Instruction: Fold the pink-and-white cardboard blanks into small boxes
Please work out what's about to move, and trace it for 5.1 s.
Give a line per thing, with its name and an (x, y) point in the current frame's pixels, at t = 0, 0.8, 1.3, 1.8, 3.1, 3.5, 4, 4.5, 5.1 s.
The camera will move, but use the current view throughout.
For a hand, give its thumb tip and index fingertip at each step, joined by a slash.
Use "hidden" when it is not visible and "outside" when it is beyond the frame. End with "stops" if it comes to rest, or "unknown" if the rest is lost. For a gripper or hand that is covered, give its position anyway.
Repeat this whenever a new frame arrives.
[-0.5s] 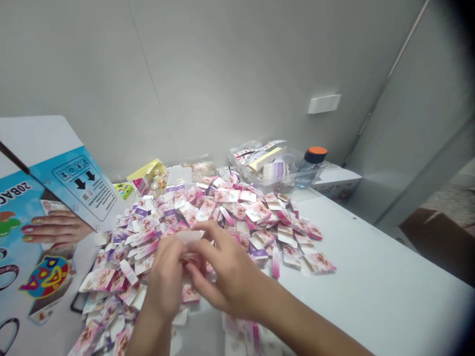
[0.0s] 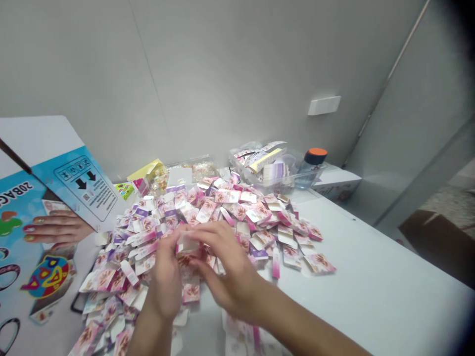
pink-and-white cardboard box blank: (189, 251) (206, 259) hidden hidden (197, 246) (210, 227) (197, 217) hidden hidden
pink-and-white cardboard box blank: hidden hidden hidden hidden hidden hidden hidden (239, 355) (200, 289)
left hand: (177, 231)/(180, 239) (202, 228)/(213, 237) (204, 228)/(211, 248) (198, 228)/(204, 257) (185, 233)/(191, 226) (187, 226)/(174, 211) (194, 228)/(179, 212) (223, 266)/(226, 277) (190, 265)/(214, 270)
right hand: (200, 260)/(185, 245) (206, 249)/(201, 248) (203, 253)/(201, 260) (196, 254)/(191, 265) (212, 247)/(203, 246) (222, 222)/(215, 211) (225, 308)/(230, 292) outside/(245, 349) (225, 311)/(206, 309)

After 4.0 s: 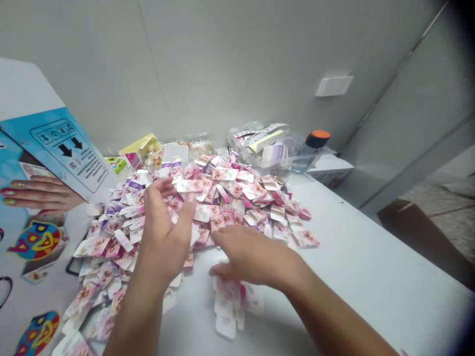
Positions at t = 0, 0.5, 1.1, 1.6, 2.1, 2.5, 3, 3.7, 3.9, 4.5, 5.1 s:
pink-and-white cardboard box blank: hidden (227, 304) (196, 253) (217, 263) (210, 265) (209, 274) (215, 275) (211, 275) (214, 277) (207, 192) (207, 192)
pink-and-white cardboard box blank: hidden hidden hidden hidden hidden hidden hidden hidden hidden (228, 305) (228, 285)
left hand: (191, 196)/(175, 180) (219, 234)/(221, 244) (184, 235)/(209, 240) (207, 246)/(220, 251) (206, 247)/(215, 254) (207, 252)/(209, 247) (198, 240)/(227, 245) (195, 241)/(224, 243) (196, 242)/(228, 244) (192, 248)/(211, 248) (190, 245)/(212, 251)
right hand: (217, 271)/(223, 258) (243, 321)/(233, 304) (217, 273)/(199, 271) (219, 264)/(218, 258) (218, 266)/(211, 254) (214, 271)/(206, 261) (214, 263)/(216, 271) (214, 271)/(204, 264) (215, 270)/(207, 271) (230, 295)/(236, 283) (232, 301)/(233, 296)

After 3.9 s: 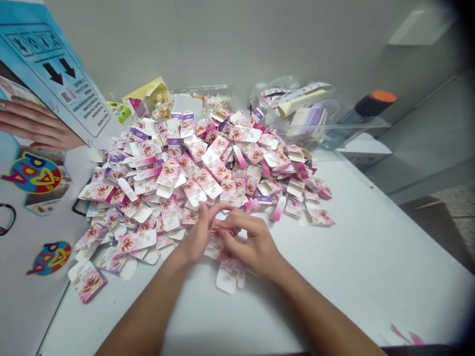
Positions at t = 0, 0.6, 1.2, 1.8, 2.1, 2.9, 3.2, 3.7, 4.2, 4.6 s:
pink-and-white cardboard box blank: (216, 236) (219, 149) stops
pink-and-white cardboard box blank: hidden (229, 263) (231, 246) (213, 231) (225, 235) (208, 236) (207, 236) (217, 246) stops
left hand: (202, 200)/(236, 208) (197, 206)/(217, 209) (196, 203)/(217, 212) (193, 202)/(242, 211) (210, 205)/(241, 218) unknown
right hand: (220, 230)/(212, 230) (232, 255)/(240, 245) (233, 259)/(235, 255) (213, 250)/(214, 220) (226, 238)/(229, 234) (223, 235)/(215, 218) (224, 239)/(214, 224) (227, 227)/(221, 227) (222, 233)/(218, 229) (219, 243)/(216, 240)

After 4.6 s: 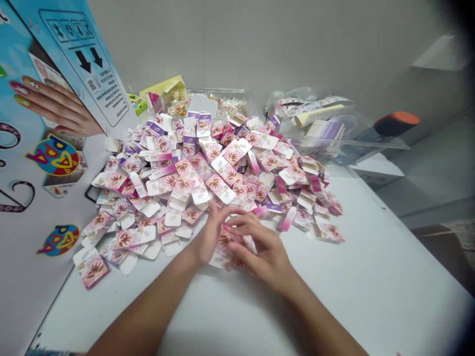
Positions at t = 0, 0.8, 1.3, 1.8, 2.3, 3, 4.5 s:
pink-and-white cardboard box blank: (226, 246) (238, 154) stops
pink-and-white cardboard box blank: hidden (237, 241) (241, 233) (240, 226) (240, 228) (229, 242) hidden
left hand: (215, 200)/(251, 216) (208, 203)/(231, 217) (210, 203)/(231, 218) (229, 214)/(258, 216) (240, 218)/(254, 233) unknown
right hand: (231, 244)/(229, 242) (242, 261)/(244, 247) (238, 243)/(251, 237) (243, 225)/(244, 222) (252, 228)/(255, 224) (235, 236)/(227, 221) (248, 250)/(251, 236)

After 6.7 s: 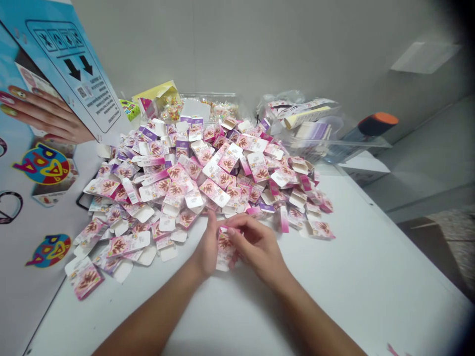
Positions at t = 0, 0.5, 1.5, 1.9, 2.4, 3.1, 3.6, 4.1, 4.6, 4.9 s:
pink-and-white cardboard box blank: (226, 248) (224, 191) hidden hidden hidden hidden hidden hidden hidden hidden
pink-and-white cardboard box blank: hidden hidden (229, 234) (237, 221) (217, 227) (228, 235) (227, 253) (223, 250) (235, 244) (230, 188)
left hand: (211, 209)/(248, 233) (190, 225)/(209, 219) (198, 213)/(214, 221) (212, 217)/(222, 212) (203, 209)/(237, 219) (224, 210)/(236, 230) (214, 206)/(249, 231) (212, 206)/(245, 228) (212, 223)/(222, 220) (217, 245)/(205, 225)
right hand: (230, 230)/(228, 233) (253, 215)/(253, 206) (236, 247)/(243, 245) (243, 242)/(247, 225) (227, 250)/(222, 232) (237, 233)/(238, 222) (237, 233)/(235, 212) (233, 236)/(233, 244) (239, 226)/(233, 219) (252, 222)/(251, 191)

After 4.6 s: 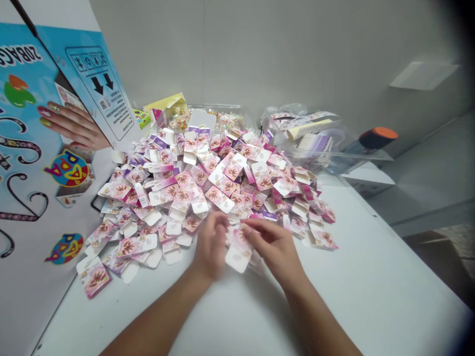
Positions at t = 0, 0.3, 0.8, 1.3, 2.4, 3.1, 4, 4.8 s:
pink-and-white cardboard box blank: (240, 248) (235, 195) hidden hidden hidden hidden hidden hidden
pink-and-white cardboard box blank: hidden (245, 248) (245, 248) (246, 243) (236, 234) (230, 250) (247, 223) hidden
pink-and-white cardboard box blank: hidden hidden hidden hidden hidden hidden (255, 257) (243, 234)
left hand: (219, 228)/(227, 225) (222, 248)/(212, 229) (246, 245)/(247, 240) (240, 249)/(247, 218) (233, 229)/(243, 252) (216, 210)/(244, 227) (230, 243)/(224, 219) (230, 223)/(248, 220)
right hand: (243, 231)/(238, 225) (256, 228)/(255, 198) (250, 235)/(258, 244) (247, 251)/(250, 248) (231, 253)/(230, 231) (237, 240)/(232, 239) (265, 220)/(264, 217) (240, 245)/(245, 231)

